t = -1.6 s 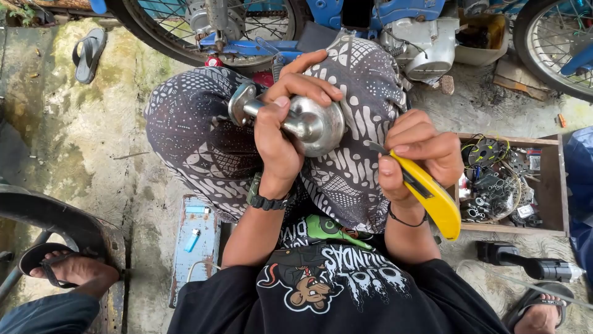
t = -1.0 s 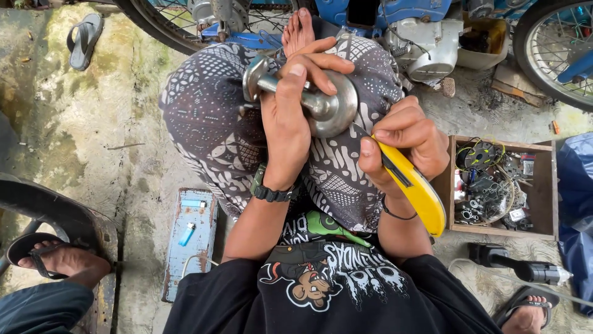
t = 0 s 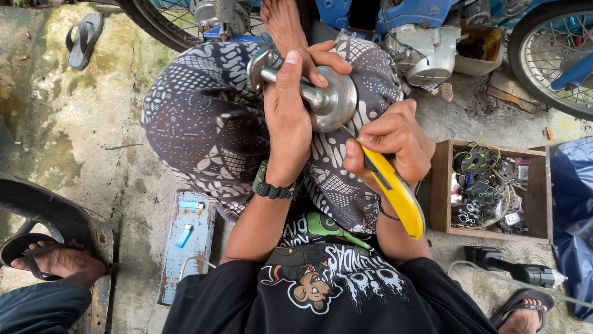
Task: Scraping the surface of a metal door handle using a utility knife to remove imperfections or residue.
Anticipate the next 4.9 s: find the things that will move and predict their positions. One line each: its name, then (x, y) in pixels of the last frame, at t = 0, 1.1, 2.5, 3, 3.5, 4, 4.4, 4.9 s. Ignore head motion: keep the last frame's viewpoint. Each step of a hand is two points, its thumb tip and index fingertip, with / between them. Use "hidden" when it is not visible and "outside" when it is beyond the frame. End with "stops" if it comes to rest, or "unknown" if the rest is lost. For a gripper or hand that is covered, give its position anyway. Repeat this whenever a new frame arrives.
silver metal door handle: (313, 96) (339, 97) (345, 79) (343, 84) (342, 91) stops
yellow utility knife: (394, 187) (412, 182) (416, 164) (414, 167) (413, 171) (408, 176) stops
left hand: (290, 56)/(318, 90) (313, 84)/(352, 86) (334, 54)/(367, 63) (336, 62)/(366, 68) (334, 71)/(363, 77) (339, 73)/(365, 79) (334, 69)/(363, 76) (333, 69)/(363, 76)
right hand: (351, 139)/(369, 147) (378, 134)/(395, 145) (384, 111)/(399, 120) (381, 116)/(397, 126) (378, 119)/(393, 130) (373, 122)/(385, 136) (381, 118)/(396, 130) (374, 121)/(390, 133)

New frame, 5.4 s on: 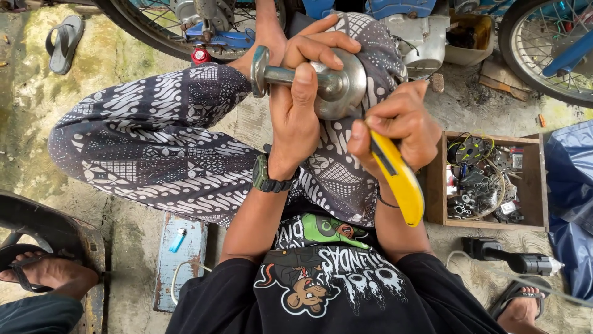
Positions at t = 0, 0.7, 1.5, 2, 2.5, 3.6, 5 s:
yellow utility knife: (396, 173) (391, 177) (389, 176) (392, 173) (396, 169) (384, 176) (387, 169)
left hand: (302, 69)/(337, 68) (294, 77)/(332, 69) (294, 74)/(330, 67) (296, 64)/(324, 72) (297, 63)/(325, 71) (300, 69)/(322, 76) (300, 69)/(320, 78)
right hand: (361, 118)/(376, 133) (359, 122)/(370, 137) (351, 121)/(367, 136) (353, 118)/(368, 132) (360, 110)/(375, 126) (344, 122)/(364, 132) (348, 115)/(368, 127)

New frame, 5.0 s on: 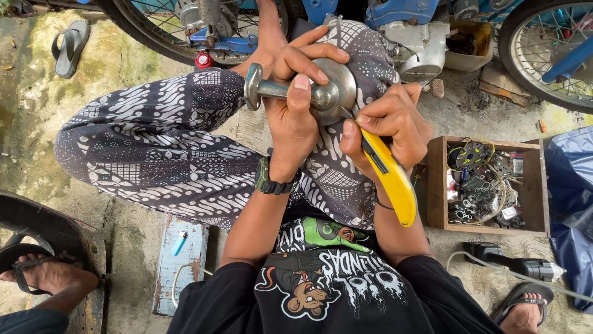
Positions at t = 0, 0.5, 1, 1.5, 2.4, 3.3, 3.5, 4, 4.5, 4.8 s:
silver metal door handle: (315, 95) (313, 94) (314, 95) (314, 92) (308, 82) (307, 80) (310, 77) (308, 67) stops
left hand: (303, 74)/(321, 83) (302, 75)/(321, 83) (303, 74)/(322, 83) (302, 72)/(321, 81) (296, 55)/(318, 72) (290, 53)/(319, 69) (289, 56)/(324, 66) (284, 54)/(309, 60) stops
right hand: (349, 119)/(368, 131) (348, 117)/(367, 128) (346, 122)/(365, 133) (348, 125)/(367, 134) (339, 128)/(357, 137) (343, 123)/(362, 134) (348, 123)/(368, 132) (340, 123)/(357, 133) (336, 124)/(356, 133) (341, 119)/(360, 130)

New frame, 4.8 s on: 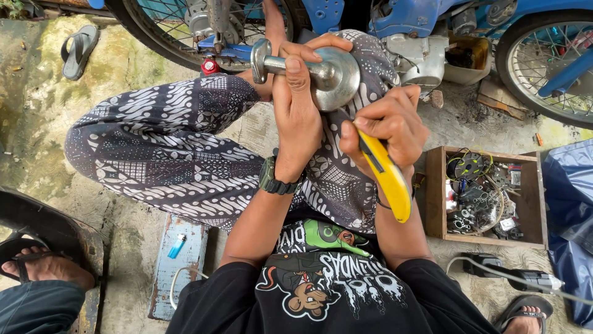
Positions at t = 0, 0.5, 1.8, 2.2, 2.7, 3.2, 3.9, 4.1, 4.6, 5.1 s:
silver metal door handle: (315, 71) (316, 86) (323, 144) (297, 133) (308, 111) (310, 113) (307, 75) (308, 73) (319, 82) (309, 93)
yellow utility knife: (385, 172) (440, 169) (437, 154) (423, 171) (410, 170) (410, 160) (414, 154) (415, 158) (417, 183) (398, 201)
left hand: (292, 59)/(318, 64) (281, 75)/(319, 81) (329, 138)/(344, 124) (317, 122)/(332, 115) (343, 116)/(344, 97) (323, 169)/(339, 80) (326, 74)/(359, 63) (329, 72)/(364, 68) (342, 72)/(375, 76) (342, 82)/(372, 84)
right hand: (346, 122)/(364, 134) (421, 110)/(444, 116) (403, 102)/(420, 107) (396, 135)/(405, 132) (374, 126)/(392, 119) (375, 108)/(388, 106) (371, 107)/(387, 107) (373, 115)/(396, 110) (377, 138)/(396, 134) (360, 152)/(374, 152)

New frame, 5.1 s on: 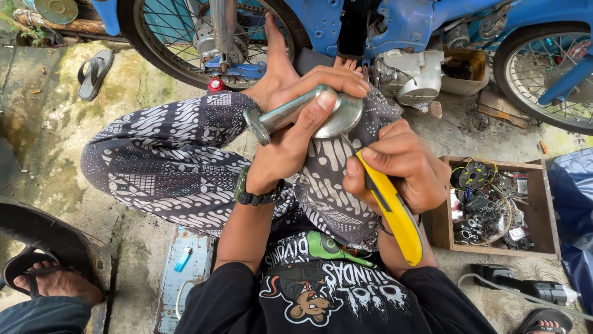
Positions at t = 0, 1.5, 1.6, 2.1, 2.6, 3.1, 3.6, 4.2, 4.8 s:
silver metal door handle: (302, 105) (295, 105) (294, 106) (289, 95) (287, 97) (290, 98) (285, 102) (292, 100) (302, 105)
yellow utility knife: (390, 204) (395, 192) (394, 189) (392, 170) (377, 174) (382, 165) stops
left hand: (331, 94)/(361, 95) (319, 90)/(350, 84) (319, 89)/(350, 84) (311, 79)/(340, 73) (308, 81)/(337, 73) (310, 89)/(336, 81) (304, 91)/(334, 91) (311, 96)/(304, 84) (304, 113)/(323, 92)
right hand: (353, 158)/(366, 159) (353, 147)/(366, 146) (354, 146)/(370, 143) (346, 134)/(362, 127) (338, 132)/(351, 139) (343, 125)/(351, 128) (343, 127)/(354, 126) (342, 130)/(352, 130) (346, 131)/(356, 124)

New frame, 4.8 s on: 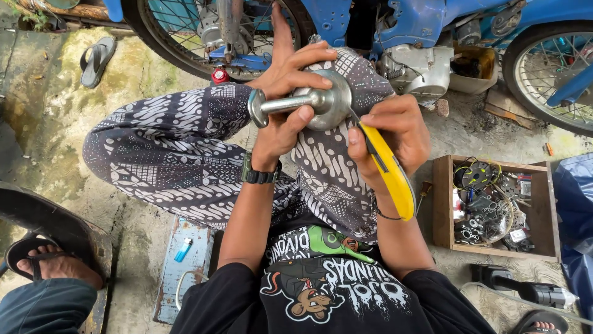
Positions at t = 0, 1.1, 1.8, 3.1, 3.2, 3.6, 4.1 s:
silver metal door handle: (310, 99) (297, 76) (315, 77) (325, 80) (324, 80) (321, 83) (321, 87)
yellow utility knife: (387, 167) (383, 176) (407, 179) (392, 188) (397, 185) (398, 185) (389, 190)
left hand: (312, 107)/(332, 86) (323, 81)/(331, 83) (345, 76)/(352, 87) (355, 76)/(353, 84) (354, 76)/(353, 83) (349, 80)/(352, 88) (349, 82)/(352, 89)
right hand: (355, 127)/(365, 120) (350, 135)/(362, 134) (376, 137)/(397, 138) (363, 128)/(373, 140) (370, 125)/(382, 137) (368, 127)/(380, 138) (360, 130)/(370, 144)

